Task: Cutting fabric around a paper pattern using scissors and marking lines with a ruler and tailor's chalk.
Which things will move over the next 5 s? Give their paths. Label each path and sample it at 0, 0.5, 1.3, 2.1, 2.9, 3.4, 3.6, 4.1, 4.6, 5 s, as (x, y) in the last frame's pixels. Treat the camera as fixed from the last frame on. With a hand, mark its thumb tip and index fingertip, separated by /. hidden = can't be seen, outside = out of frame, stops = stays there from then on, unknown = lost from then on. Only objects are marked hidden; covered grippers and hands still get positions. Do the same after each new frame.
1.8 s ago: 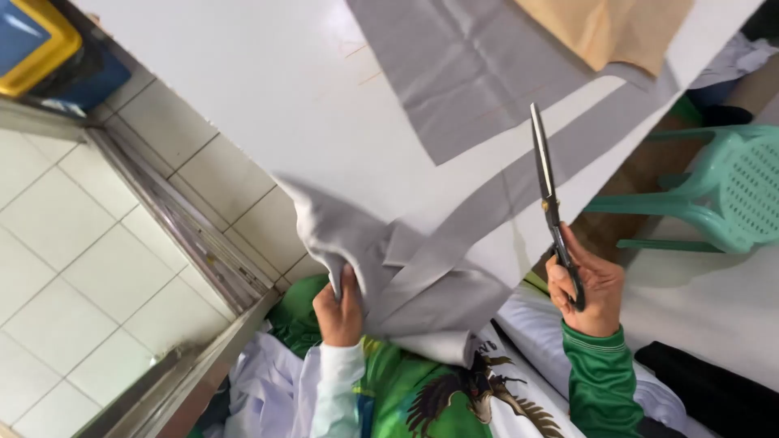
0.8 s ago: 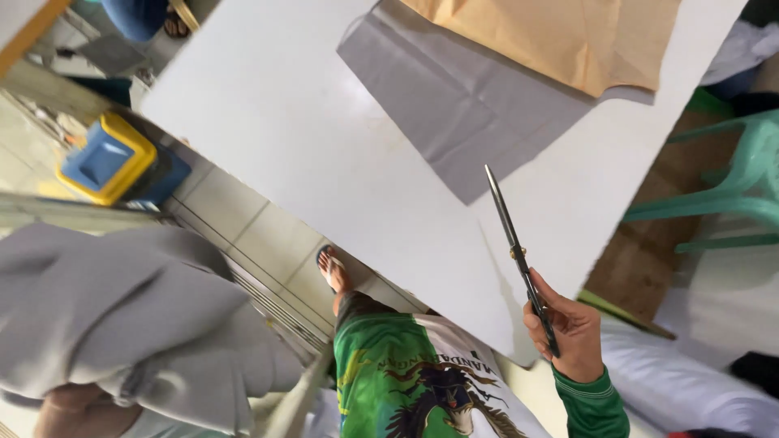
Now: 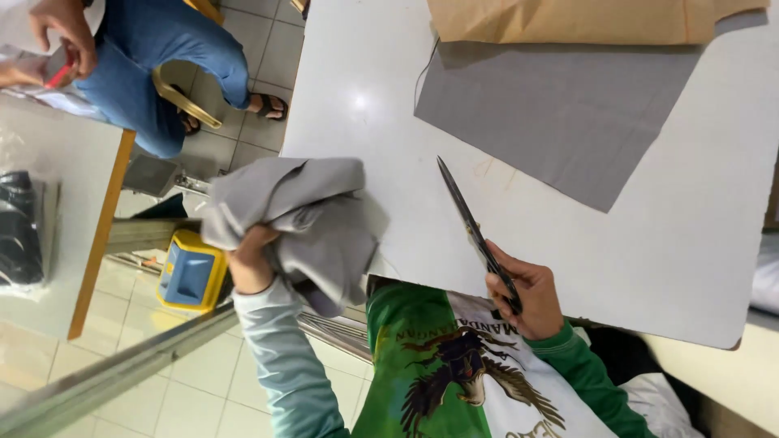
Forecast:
black tailor's scissors: (477, 231) (400, 189) (394, 178) (438, 263) (468, 348) (510, 358) (569, 373) outside outside outside
bundle of grey fabric scraps: (298, 225) (307, 164) (305, 159) (323, 157) outside outside stops
brown paper pattern: (578, 19) (578, 19) (578, 19) (578, 19) (578, 19) (578, 19) (578, 19) (578, 19) outside (591, 35)
left hand: (273, 228)/(273, 228) (285, 150)/(272, 157) (276, 149)/(266, 152) (305, 126)/(285, 126) outside outside outside outside (581, 1)/(532, 2) (538, 97)/(513, 113)
right hand: (489, 278)/(489, 248) (392, 230)/(402, 208) (379, 220)/(395, 199) (406, 307)/(441, 284) (420, 373)/(459, 369) (465, 374)/(504, 372) (522, 397)/(561, 392) outside outside outside

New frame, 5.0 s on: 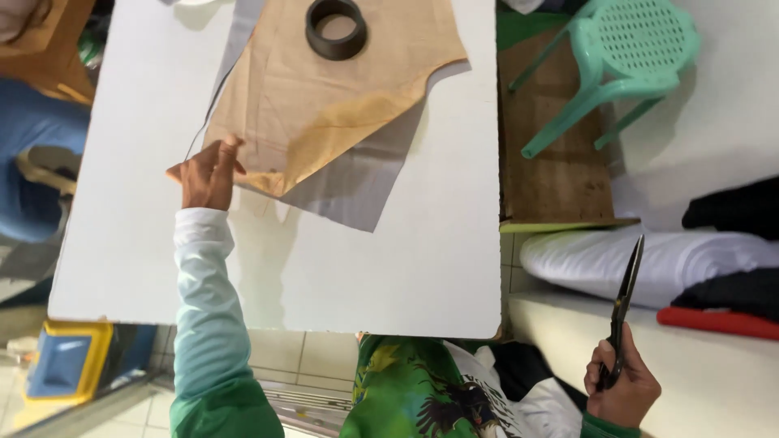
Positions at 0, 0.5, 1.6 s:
black tailor's scissors: (621, 308) (607, 280) (590, 97)
brown paper pattern: (335, 85) (335, 104) (357, 69)
left hand: (232, 138)/(248, 153) (325, 181)/(315, 176) (315, 248)/(285, 265)
right hand: (603, 343)/(623, 323) (593, 314)/(611, 293) (610, 143)/(604, 109)

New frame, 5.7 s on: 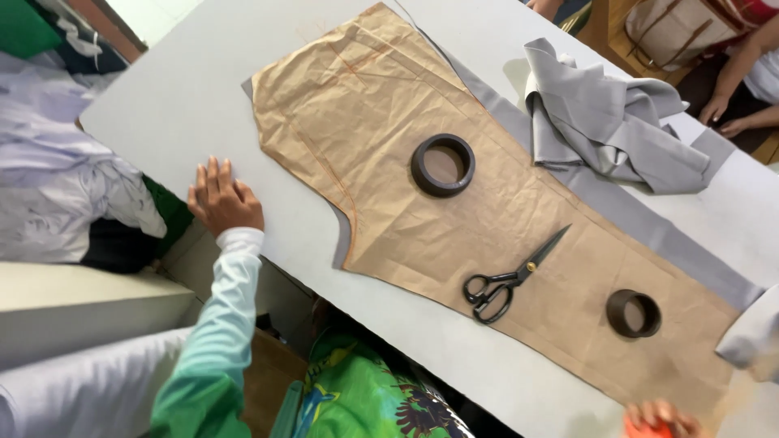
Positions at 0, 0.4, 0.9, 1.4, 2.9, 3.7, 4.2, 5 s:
wooden ruler: hidden (464, 205) (324, 145) (268, 144) (363, 93) (360, 66) stops
orange-red tailor's chalk: hidden hidden (293, 195) (253, 211) (180, 48) (179, 49) (180, 43) (192, 40)
left hand: (238, 184)/(228, 161) (249, 188)/(234, 166) (238, 159)/(275, 186) (272, 178)/(276, 211) (204, 40)/(203, 47) (203, 40)/(201, 48) (206, 37)/(203, 45) (216, 42)/(215, 36)

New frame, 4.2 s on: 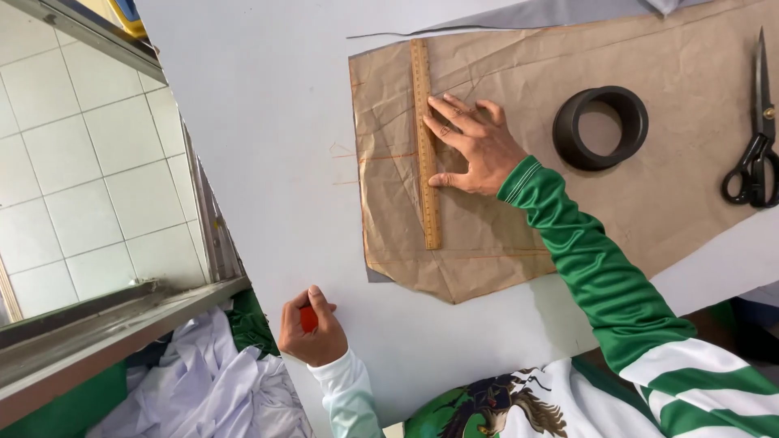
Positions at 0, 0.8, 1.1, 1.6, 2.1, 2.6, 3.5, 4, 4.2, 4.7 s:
orange-red tailor's chalk: (309, 319) (311, 305) (314, 224) (346, 210) (381, 195) (417, 178) (392, 76) (399, 80) (401, 102) (406, 181)
left hand: (310, 287)/(315, 295) (321, 280)/(314, 278) (336, 207)/(331, 206) (372, 193)/(355, 194) (381, 188)/(378, 188) (434, 174)/(429, 173) (384, 77)/(392, 65) (389, 82)/(400, 80) (393, 103)/(397, 100) (405, 184)/(404, 168)
right hand: (430, 184)/(426, 116) (428, 182)/(422, 117) (428, 183)/(423, 118) (424, 185)/(420, 112) (423, 187)/(419, 92) (433, 173)/(408, 106) (441, 166)/(443, 138) (442, 170)/(440, 134) (441, 171)/(439, 135) (442, 170)/(444, 140)

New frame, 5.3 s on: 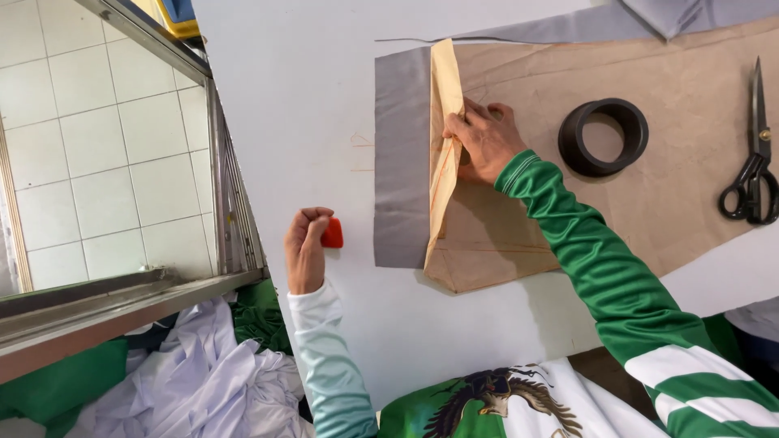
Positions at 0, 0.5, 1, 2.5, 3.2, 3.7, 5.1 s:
grey cut fabric panel: (402, 158) (405, 132) (430, 103) (430, 153) (433, 161) (441, 157) (395, 169)
orange-red tailor's chalk: (331, 232) (399, 172) (447, 164) (411, 81) (412, 141) (393, 221) (357, 230)
left hand: (329, 218)/(332, 211) (407, 166)/(396, 164) (460, 163)/(452, 157) (410, 86)/(412, 78) (416, 143)/(408, 126) (387, 220)/(403, 198) (391, 221)/(372, 227)
right hand: (452, 168)/(457, 136) (456, 166)/(454, 127) (454, 158)/(424, 116) (458, 164)/(447, 125) (468, 160)/(454, 132) (464, 154)/(442, 114) (447, 176)/(442, 122)

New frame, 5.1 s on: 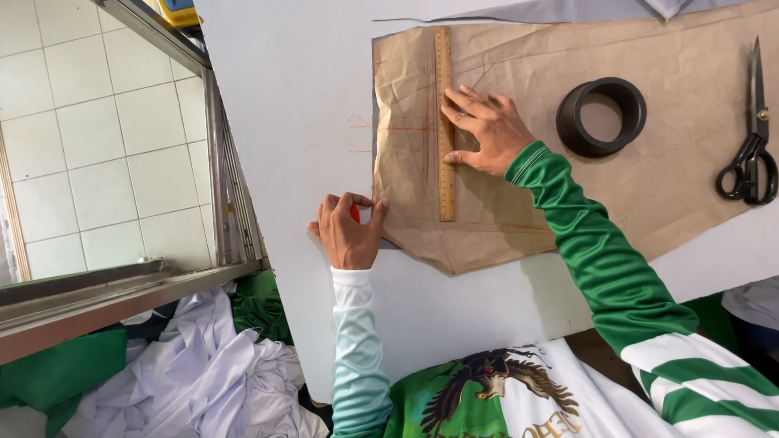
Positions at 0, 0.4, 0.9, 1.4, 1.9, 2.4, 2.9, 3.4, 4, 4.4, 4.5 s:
grey cut fabric panel: (560, 11) (560, 11) (560, 11) (560, 11) (560, 11) (560, 11) (404, 131) (407, 125) (417, 118) stops
orange-red tailor's chalk: (354, 213) (355, 214) (354, 212) (377, 207) (437, 198) (371, 168) (375, 166) (385, 163) hidden hidden hidden
left hand: (388, 204)/(369, 210) (387, 204)/(371, 211) (388, 201)/(373, 209) (396, 194)/(391, 202) (445, 197)/(438, 199) (389, 152)/(374, 147) (383, 148)/(383, 150) (390, 143)/(394, 143) (451, 142)/(447, 143) (461, 151)/(457, 148) (459, 146)/(455, 143)
right hand: (444, 159)/(439, 105) (441, 162)/(443, 108) (441, 162)/(442, 109) (438, 162)/(443, 107) (477, 137)/(442, 79) (473, 130)/(442, 121) (473, 132)/(442, 121) (466, 142)/(444, 120) (462, 141)/(451, 104) (465, 136)/(443, 125) (461, 137)/(449, 128)

